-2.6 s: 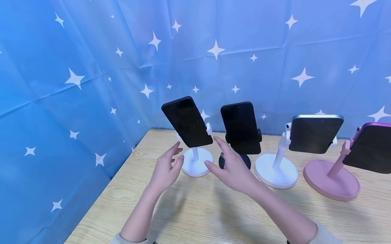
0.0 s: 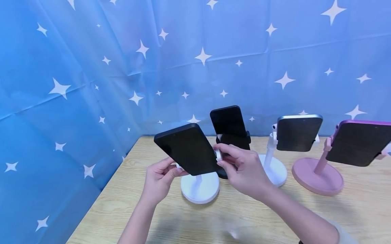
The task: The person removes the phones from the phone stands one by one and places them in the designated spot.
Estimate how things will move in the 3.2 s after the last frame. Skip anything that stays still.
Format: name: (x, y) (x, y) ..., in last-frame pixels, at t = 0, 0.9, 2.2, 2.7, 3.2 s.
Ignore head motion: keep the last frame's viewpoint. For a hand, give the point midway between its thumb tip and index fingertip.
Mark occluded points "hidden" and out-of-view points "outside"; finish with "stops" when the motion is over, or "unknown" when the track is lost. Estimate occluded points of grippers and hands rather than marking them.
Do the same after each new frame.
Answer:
white phone stand: (199, 180) (245, 205) (250, 211) (249, 212) (246, 214)
large black smartphone: (188, 150) (258, 176) (275, 185) stops
left hand: (189, 162) (245, 189) (256, 195) (251, 182) (267, 189)

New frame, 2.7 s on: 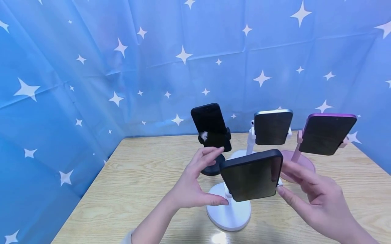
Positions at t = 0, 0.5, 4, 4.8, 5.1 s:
white phone stand: (230, 204) (227, 207) (222, 190) (186, 171) (179, 160)
large black smartphone: (252, 176) (249, 176) (285, 205) (267, 217) (264, 222)
left hand: (231, 175) (245, 181) (230, 180) (185, 153) (179, 141)
right hand: (283, 176) (240, 182) (270, 177) (255, 189) (253, 194)

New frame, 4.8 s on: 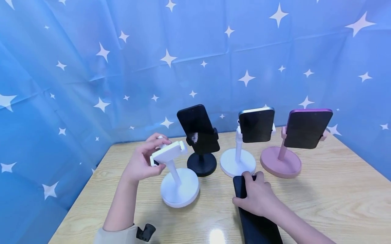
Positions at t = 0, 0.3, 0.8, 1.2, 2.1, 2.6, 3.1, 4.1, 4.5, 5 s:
white phone stand: (174, 174) (167, 163) (164, 155) stops
large black smartphone: (257, 213) (254, 218) stops
left hand: (173, 156) (167, 144) (166, 134) (166, 133) (164, 136) (162, 138) (162, 135) (158, 138) (166, 147) (189, 148)
right hand: (245, 187) (243, 191) (243, 196) (243, 198) (243, 197) (242, 198) (241, 198) (242, 199) (242, 192) (223, 161)

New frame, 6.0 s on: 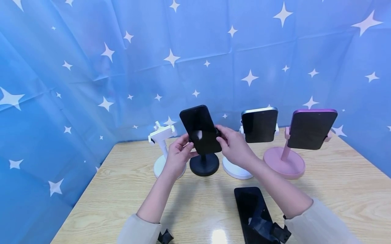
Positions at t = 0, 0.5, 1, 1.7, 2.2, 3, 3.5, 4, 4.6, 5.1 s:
black phone stand: (204, 156) (204, 158) (204, 163) (209, 186) (214, 203) (213, 204) (212, 205) (205, 208) stops
black smartphone: (201, 130) (201, 133) (202, 140) (208, 157) (214, 170) (217, 175) (216, 175) (212, 173) stops
left hand: (200, 138) (200, 141) (201, 147) (203, 168) (207, 182) (211, 188) (204, 178) (217, 176) (216, 182) (216, 181)
right hand: (221, 133) (222, 135) (223, 143) (233, 161) (240, 176) (243, 180) (241, 177) (196, 163) (201, 158) (201, 156)

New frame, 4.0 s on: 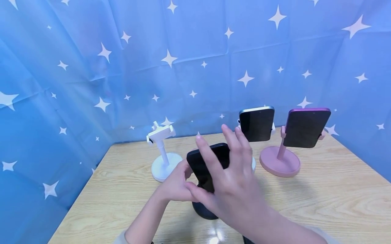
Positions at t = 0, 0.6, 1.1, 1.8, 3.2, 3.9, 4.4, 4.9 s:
black smartphone: (212, 171) (211, 171) (211, 169) (210, 167) (212, 167) (212, 169) (215, 174) (224, 178)
right hand: (196, 161) (201, 156) (201, 155) (200, 153) (201, 155) (198, 159) (197, 158) unknown

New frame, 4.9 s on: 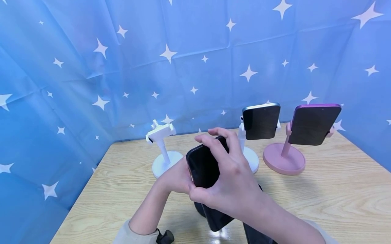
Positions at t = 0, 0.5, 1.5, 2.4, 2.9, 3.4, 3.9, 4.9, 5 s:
black phone stand: (200, 207) (208, 194) (207, 154) (199, 150) (199, 150) (199, 149) (199, 149) stops
black smartphone: (227, 181) (239, 186) (299, 210) (293, 213) (293, 215) stops
left hand: (219, 173) (221, 181) (217, 148) (212, 132) (209, 131) (207, 130) (206, 130) (204, 137) (205, 142)

